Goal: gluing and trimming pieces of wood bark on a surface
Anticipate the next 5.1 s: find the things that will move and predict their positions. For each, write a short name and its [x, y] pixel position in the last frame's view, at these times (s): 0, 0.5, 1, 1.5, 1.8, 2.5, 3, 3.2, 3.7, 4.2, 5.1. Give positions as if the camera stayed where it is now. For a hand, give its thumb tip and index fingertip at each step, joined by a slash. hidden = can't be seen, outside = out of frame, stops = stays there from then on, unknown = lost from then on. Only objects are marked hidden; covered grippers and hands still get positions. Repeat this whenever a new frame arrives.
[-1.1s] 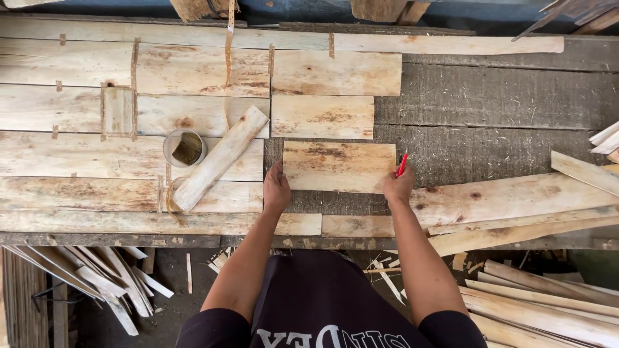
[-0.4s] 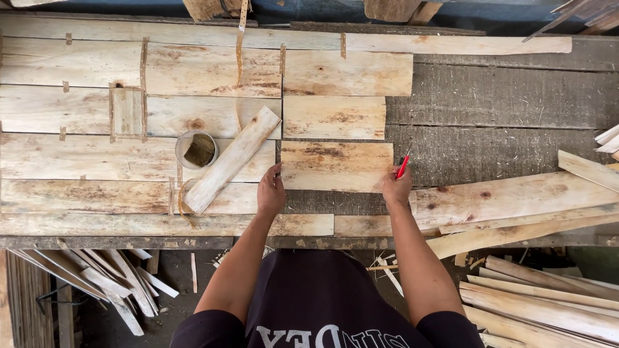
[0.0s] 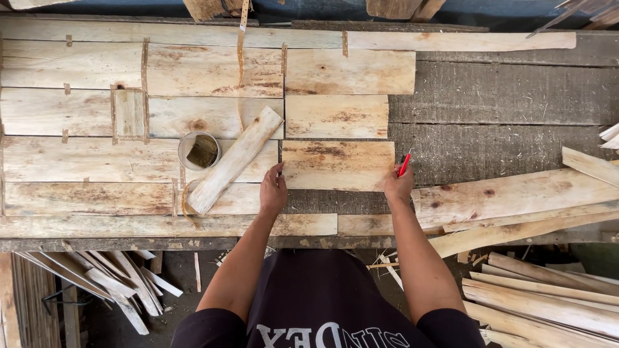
red utility knife: [404, 164] [406, 164] [396, 165] [390, 165] [389, 166] [369, 166] stops
right hand: [395, 172]/[397, 167] [395, 171]/[398, 166] [389, 171]/[391, 158] [384, 172]/[388, 161] [381, 170]/[388, 161] [372, 181]/[376, 157] [373, 180]/[377, 157] [372, 180]/[375, 157] [371, 179]/[375, 157] [368, 176]/[376, 158] [367, 173]/[377, 154]

